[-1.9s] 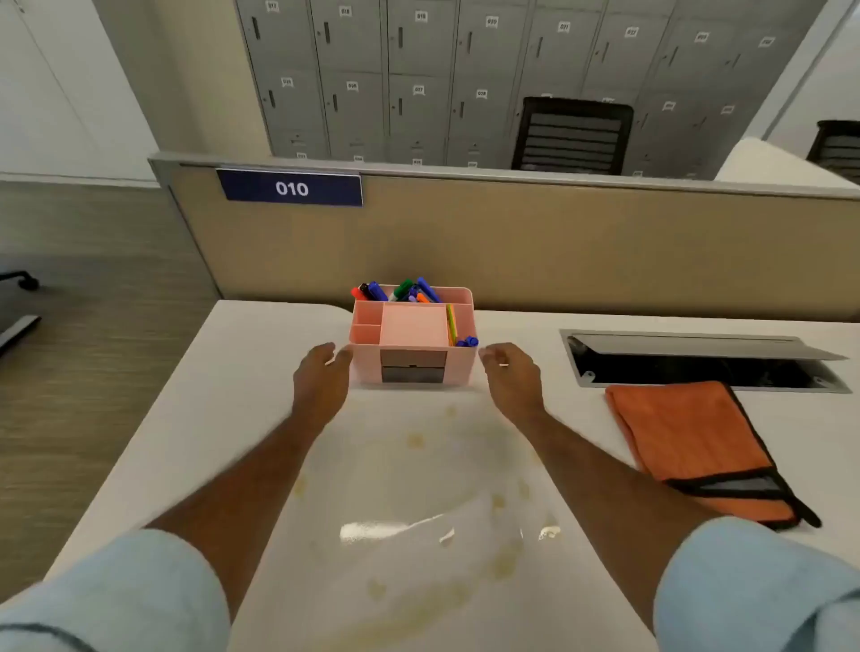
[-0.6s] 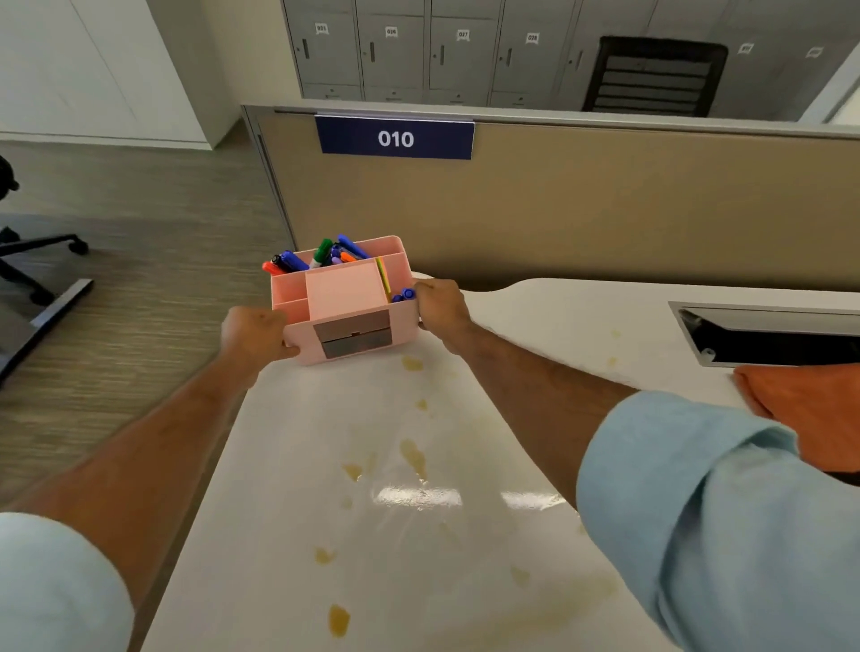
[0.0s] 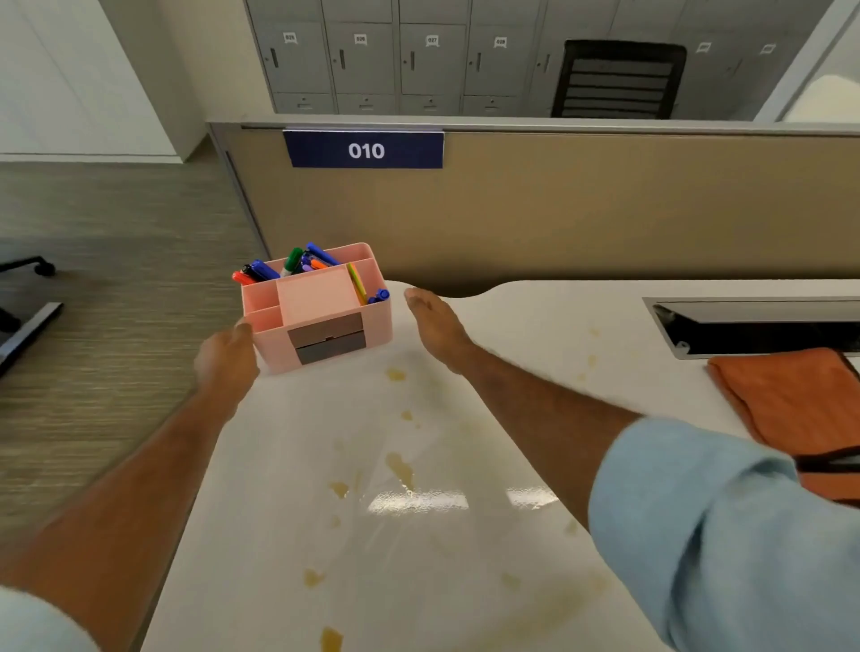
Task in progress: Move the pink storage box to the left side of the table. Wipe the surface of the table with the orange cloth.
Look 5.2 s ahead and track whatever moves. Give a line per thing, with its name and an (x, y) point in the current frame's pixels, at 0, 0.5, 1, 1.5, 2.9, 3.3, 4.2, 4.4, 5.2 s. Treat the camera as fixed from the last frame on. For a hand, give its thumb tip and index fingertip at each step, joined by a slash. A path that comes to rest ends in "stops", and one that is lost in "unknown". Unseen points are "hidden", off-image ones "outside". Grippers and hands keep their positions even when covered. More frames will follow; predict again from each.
orange cloth with black trim: (795, 410) (795, 410) (804, 424) (765, 443) (502, 455) (496, 432) (451, 410) (522, 391) (520, 385)
left hand: (243, 330)/(260, 341) (393, 479)/(401, 469) (642, 445)/(654, 441) (775, 381)/(749, 379) (370, 468)/(359, 441) (279, 546)/(262, 511) (256, 530)/(257, 481) stops
right hand: (409, 293)/(409, 291) (725, 386)/(723, 380) (773, 411)/(772, 411) (777, 414)/(769, 421) (478, 440)/(510, 401) (433, 430)/(455, 392) (388, 406)/(385, 393) (463, 378)/(469, 362) (464, 354)/(482, 336)

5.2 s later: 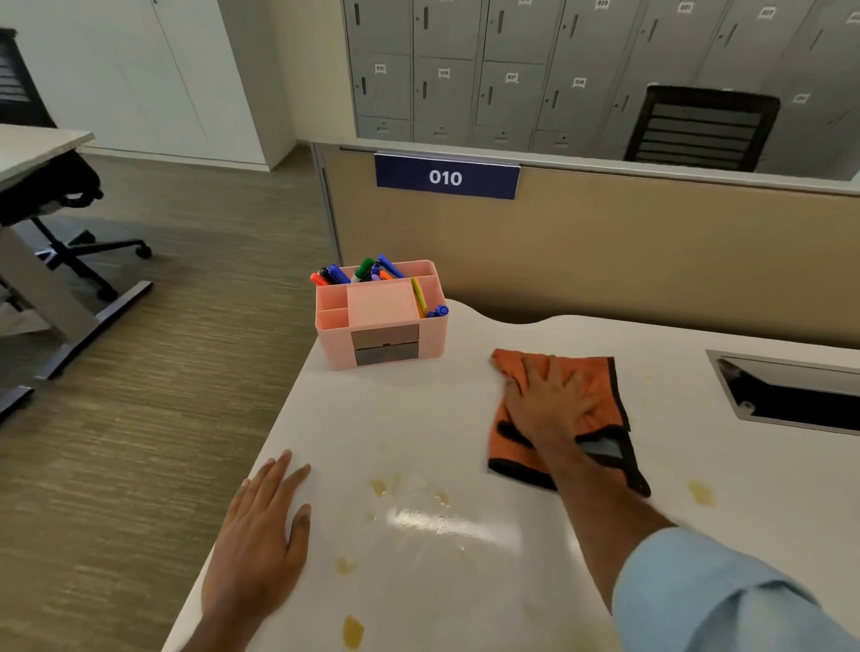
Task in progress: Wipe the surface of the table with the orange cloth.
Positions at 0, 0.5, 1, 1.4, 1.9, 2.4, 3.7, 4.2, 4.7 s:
orange cloth with black trim: (564, 419) (598, 461) (648, 444) (721, 446) (730, 475) (638, 513) (488, 565) (427, 471) (468, 482)
left hand: (303, 508)/(306, 465) (310, 509)/(306, 470) (309, 507)/(305, 471) (337, 498)/(335, 447) (330, 503)/(329, 451) (331, 509)/(329, 454) (339, 451)/(352, 428) (327, 444)/(337, 421) (329, 444)/(335, 419)
right hand: (513, 379)/(532, 363) (553, 441)/(554, 413) (593, 418)/(599, 397) (671, 405)/(685, 393) (669, 446)/(689, 423) (571, 531)/(556, 506) (442, 558)/(443, 513) (382, 462)/(389, 426) (418, 465)/(431, 431)

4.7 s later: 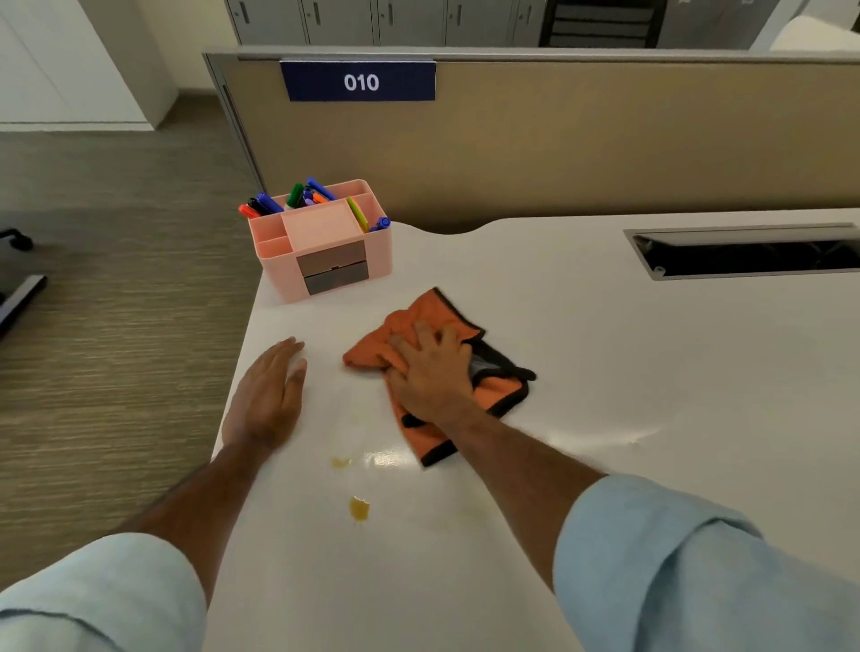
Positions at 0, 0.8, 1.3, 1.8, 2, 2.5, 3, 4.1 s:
orange cloth with black trim: (437, 372) (417, 500) (478, 482) (554, 465) (634, 484) (563, 472) (641, 370) (515, 460)
left hand: (299, 362)/(299, 344) (296, 361)/(300, 348) (299, 364)/(303, 356) (314, 373)/(307, 359) (320, 384)/(313, 364) (326, 396)/(313, 373) stops
right hand: (388, 366)/(394, 337) (375, 531)/(351, 500) (435, 506)/(417, 470) (507, 472)/(497, 438) (593, 498)/(571, 461) (520, 495)/(509, 455) (587, 359)/(601, 323) (475, 482)/(464, 436)

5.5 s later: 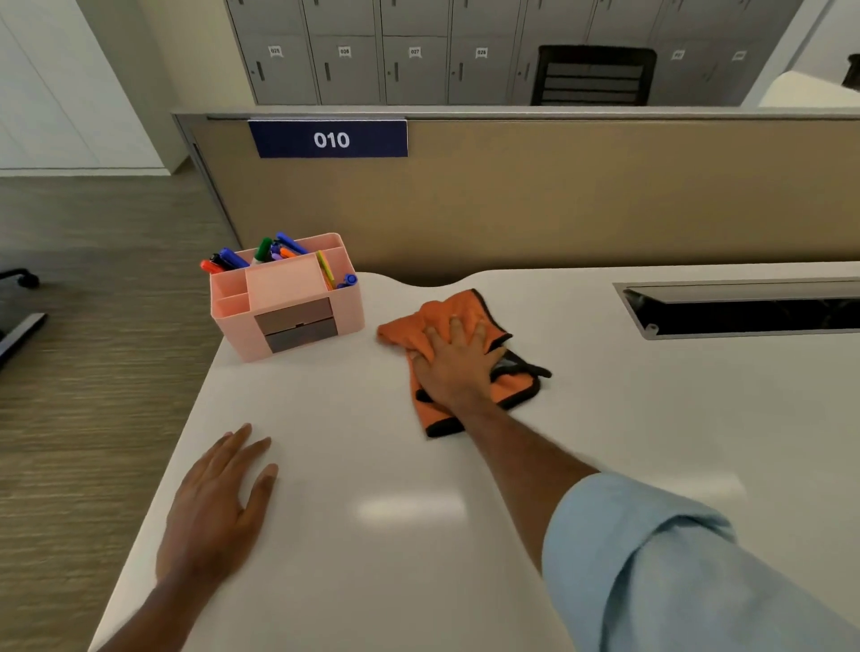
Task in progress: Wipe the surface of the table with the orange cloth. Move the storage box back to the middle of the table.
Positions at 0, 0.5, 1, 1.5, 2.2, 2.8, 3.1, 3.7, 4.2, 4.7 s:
orange cloth with black trim: (457, 360) (351, 495) (503, 583) (531, 574) (373, 608) (305, 566) stops
left hand: (269, 470)/(268, 441) (243, 473)/(238, 430) (256, 477)/(257, 449) (397, 516)/(389, 498) (260, 595)/(256, 575) (204, 498)/(203, 491) (196, 495)/(188, 473) (181, 473)/(171, 467) (215, 310)/(215, 339) (223, 315)/(232, 317)
right hand: (415, 352)/(429, 328) (278, 510)/(288, 459) (449, 604)/(455, 546) (469, 581)/(494, 521) outside/(291, 612) (280, 460)/(287, 436) (306, 498)/(315, 459) (355, 426)/(370, 412) (355, 253)/(367, 276) (354, 277)/(353, 283)

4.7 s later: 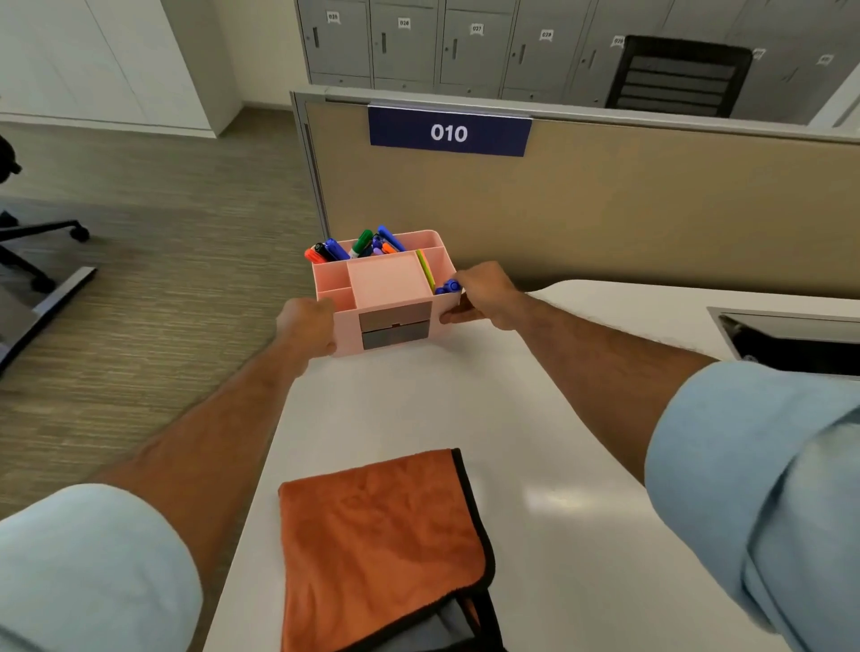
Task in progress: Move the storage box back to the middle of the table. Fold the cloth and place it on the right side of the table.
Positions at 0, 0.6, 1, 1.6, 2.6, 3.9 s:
pink storage box with pens: (387, 292) (538, 296) (567, 307) stops
orange cloth with black trim: (386, 558) (386, 558) (386, 558) (386, 558) (491, 513) (845, 446)
left hand: (327, 307)/(333, 309) (483, 306)/(473, 307) (512, 314)/(501, 310) (361, 440)/(348, 441) (439, 479)/(446, 475) (832, 396)/(800, 364)
right hand: (455, 280)/(450, 284) (610, 299)/(602, 305) (638, 309)/(632, 313) (496, 448)/(496, 433) (599, 477)/(587, 454) outside

